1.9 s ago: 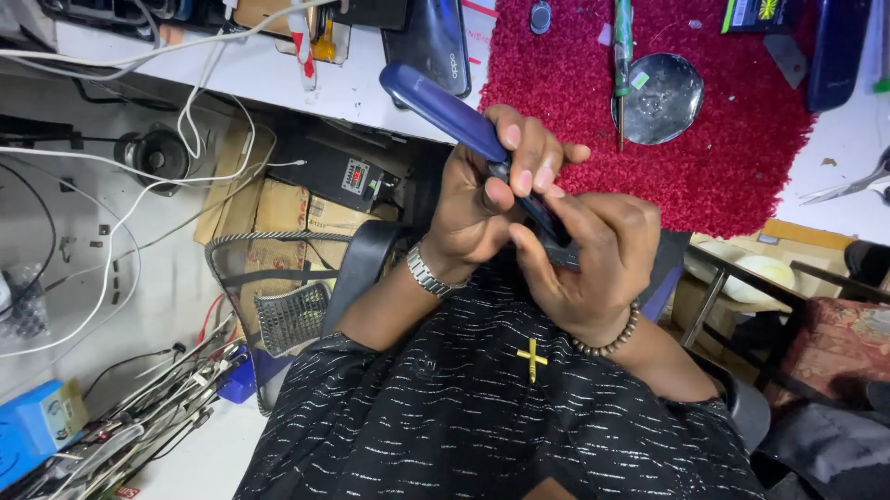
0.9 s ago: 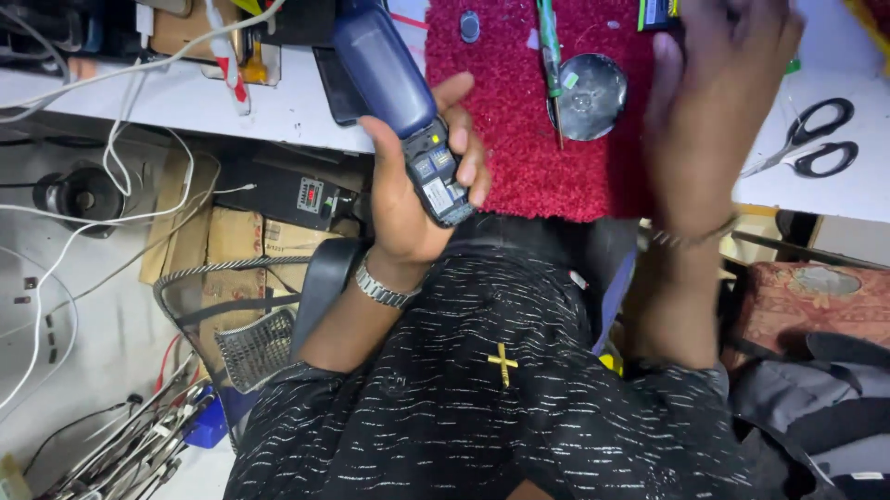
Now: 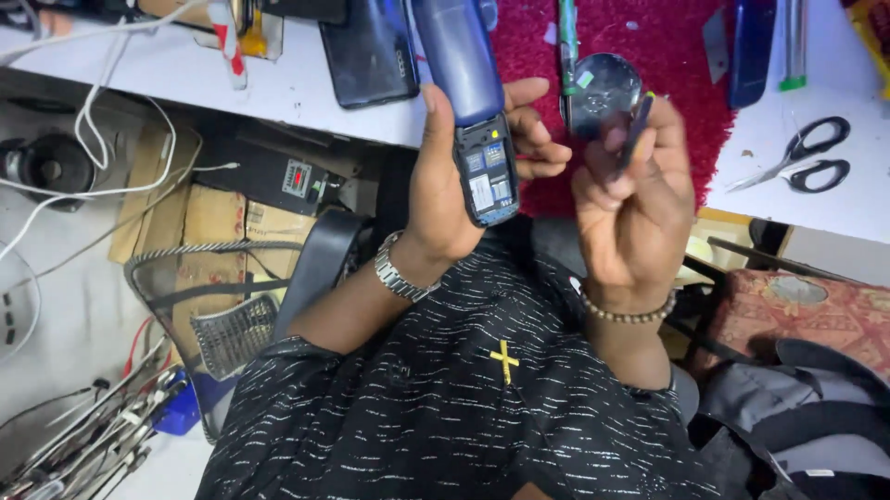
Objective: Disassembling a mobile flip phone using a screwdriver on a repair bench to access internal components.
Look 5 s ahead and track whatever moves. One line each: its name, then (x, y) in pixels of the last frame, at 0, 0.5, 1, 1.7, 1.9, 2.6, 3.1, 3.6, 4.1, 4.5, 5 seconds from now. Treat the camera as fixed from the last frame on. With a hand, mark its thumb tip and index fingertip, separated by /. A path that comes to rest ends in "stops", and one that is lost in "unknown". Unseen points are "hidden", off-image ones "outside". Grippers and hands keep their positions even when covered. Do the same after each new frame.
blue flip phone: (477, 119) (513, 117) (489, 122) (560, 115) (543, 119) (524, 113) (525, 105) (522, 99) (519, 95) stops
black and green phone battery: (637, 129) (518, 177) (497, 172) hidden hidden hidden hidden hidden hidden hidden hidden
left hand: (429, 96)/(544, 91) (467, 81)/(585, 82) (447, 86)/(565, 79) (558, 145)/(575, 106) (542, 152)/(547, 117) (516, 143)/(532, 102) (520, 133)/(537, 96) (516, 128)/(530, 90) (514, 119)/(529, 83) stops
right hand: (644, 142)/(643, 112) (531, 168)/(529, 156) (476, 240)/(505, 158) (576, 190)/(543, 171) (552, 188)/(526, 154) (528, 171)/(498, 137) (529, 161)/(502, 129) (526, 155)/(499, 129) (524, 152)/(497, 124) stops

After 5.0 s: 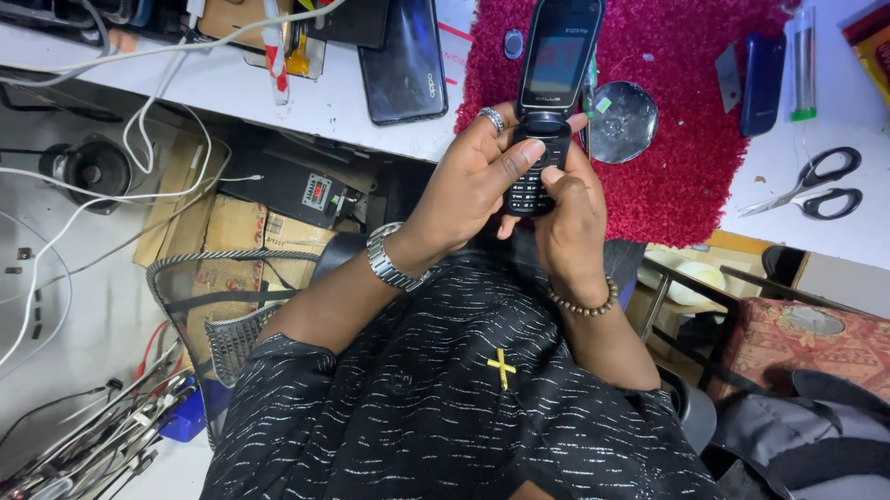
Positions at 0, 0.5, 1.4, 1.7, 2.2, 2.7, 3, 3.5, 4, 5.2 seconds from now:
blue flip phone: (544, 119) (544, 120) (546, 116) (544, 114) (543, 112) (543, 112) (542, 112) (542, 113) (544, 112) (532, 138)
left hand: (541, 141)/(556, 112) (540, 139)/(556, 108) (542, 139)/(556, 111) (538, 138)/(552, 111) (532, 140)/(548, 117) (535, 137)/(549, 112) (535, 136)/(551, 107) (534, 137)/(549, 107) (537, 136)/(551, 109) (536, 161)/(558, 118)
right hand: (545, 172)/(521, 145) (547, 174)/(522, 147) (546, 173)/(522, 150) (545, 173)/(518, 152) (545, 167)/(518, 148) (546, 162)/(519, 144) (548, 162)/(520, 144) (547, 162)/(520, 144) (546, 165)/(518, 145) (532, 193)/(584, 136)

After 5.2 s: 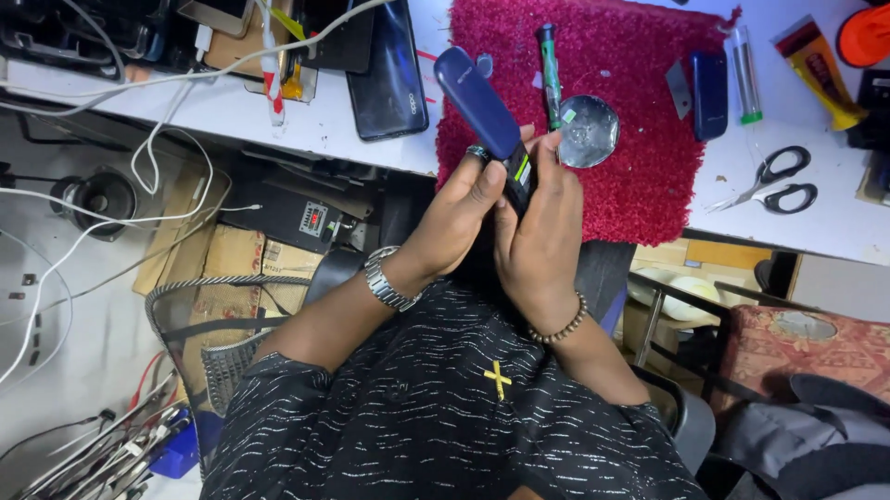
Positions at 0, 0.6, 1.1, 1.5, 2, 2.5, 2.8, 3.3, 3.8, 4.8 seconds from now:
blue flip phone: (501, 143) (466, 126) (486, 141) (486, 140) (495, 139) (509, 135) (546, 196) (534, 219) (527, 213) (528, 204)
black and green phone battery: (519, 176) (477, 174) (481, 185) (475, 196) (485, 203) (645, 98) (629, 101) stops
left hand: (505, 163)/(524, 127) (430, 131)/(509, 110) (461, 153)/(515, 141) (452, 151)/(490, 157) (464, 136)/(507, 131) (496, 154)/(527, 139) (512, 221)/(520, 195) (516, 241)/(525, 205) (510, 214)/(520, 210) (499, 197)/(503, 183)
right hand: (502, 191)/(545, 138) (497, 223)/(510, 187) (475, 194)/(482, 182) (461, 195)/(478, 164) (466, 213)/(499, 189) (669, 77)/(689, 62) (543, 214)/(608, 176) (519, 223)/(540, 211) (519, 218)/(530, 213) (529, 205)/(543, 204)

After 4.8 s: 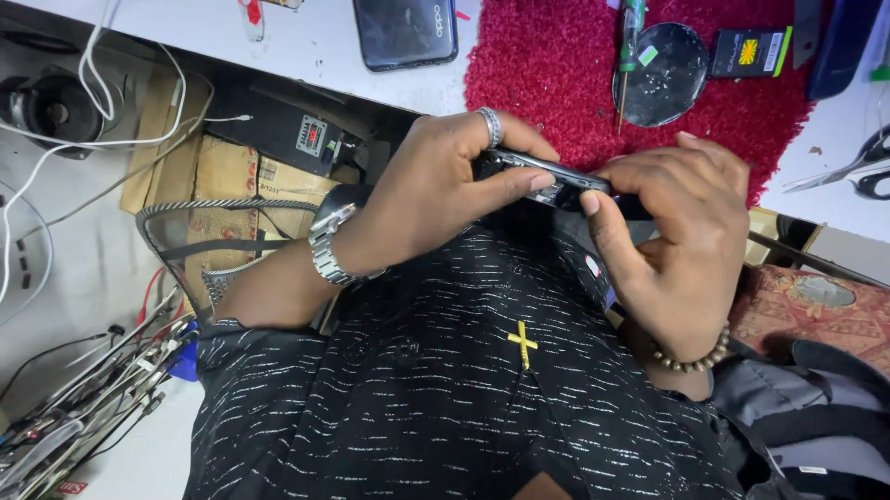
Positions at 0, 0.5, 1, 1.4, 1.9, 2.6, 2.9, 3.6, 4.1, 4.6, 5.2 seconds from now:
blue flip phone: (584, 189) (581, 195) (562, 171) (547, 180) (538, 182) (477, 186) (476, 190) (470, 144) (470, 104) (481, 105) (525, 50)
green-handled screwdriver: (629, 36) (629, 36) (629, 36) (629, 36) (629, 36) (629, 36) (629, 36) (629, 36) (768, 14) (837, 55) outside
left hand: (549, 178)/(555, 157) (550, 190)/(552, 169) (546, 202)/(534, 174) (542, 188)/(515, 177) (538, 201)/(501, 189) (514, 169)/(509, 143) (512, 178)/(510, 152) (504, 102)/(516, 97) (495, 44)/(502, 38) (506, 43)/(513, 42) outside
right hand: (587, 191)/(601, 186) (573, 216)/(588, 175) (584, 182)/(586, 188) (605, 175)/(565, 175) (563, 198)/(555, 199) (503, 203)/(501, 212) (500, 214)/(498, 207) (694, 34)/(689, 63) outside (835, 64)/outside outside

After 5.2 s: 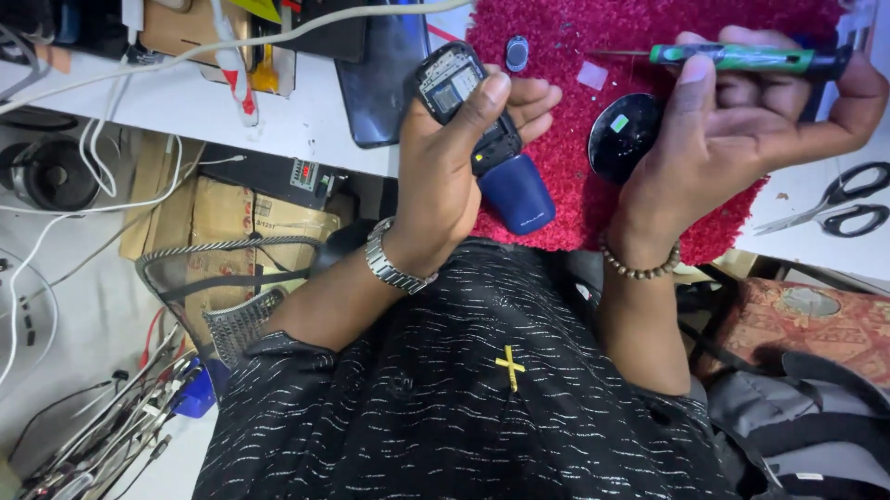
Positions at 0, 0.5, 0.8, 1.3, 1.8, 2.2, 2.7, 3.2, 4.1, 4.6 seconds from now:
blue flip phone: (491, 147) (492, 143) (486, 145) (478, 145) (470, 148) (471, 146) (471, 147) stops
green-handled screwdriver: (730, 58) (730, 54) (746, 101) (666, 160) (661, 176) (652, 173) (646, 167) (638, 172) (582, 208) (559, 217)
left hand: (502, 83)/(517, 81) (503, 82)/(521, 82) (498, 86)/(510, 80) (486, 88)/(501, 77) (480, 98)/(494, 88) (477, 96)/(501, 89) (478, 93)/(497, 88) (481, 91)/(499, 81) (487, 89)/(511, 87) (489, 93)/(508, 87)
right hand: (710, 53)/(849, 68) (711, 44)/(840, 64) (751, 108)/(843, 121) (658, 165)/(802, 177) (648, 181)/(793, 199) (633, 183)/(783, 197) (624, 174)/(772, 189) (624, 178)/(764, 201) (565, 202)/(668, 271) (594, 226)/(636, 274)

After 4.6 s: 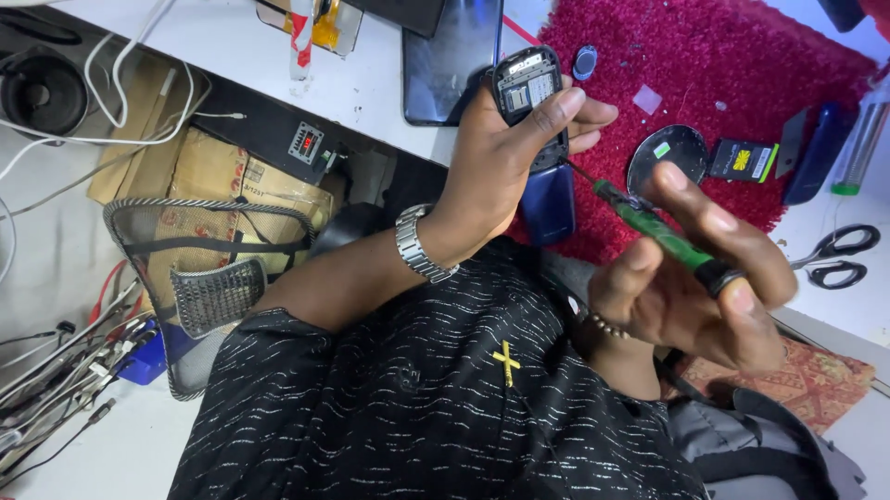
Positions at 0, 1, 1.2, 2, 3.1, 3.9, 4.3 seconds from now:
green-handled screwdriver: (651, 228) (633, 214) (630, 217) (638, 205) (643, 203) (618, 204) (643, 199)
right hand: (665, 243)/(730, 293) (626, 222)/(658, 203) (623, 225)/(659, 215) (604, 194)/(671, 213) (595, 194)/(652, 204) (589, 190)/(664, 193) (591, 192)/(672, 204)

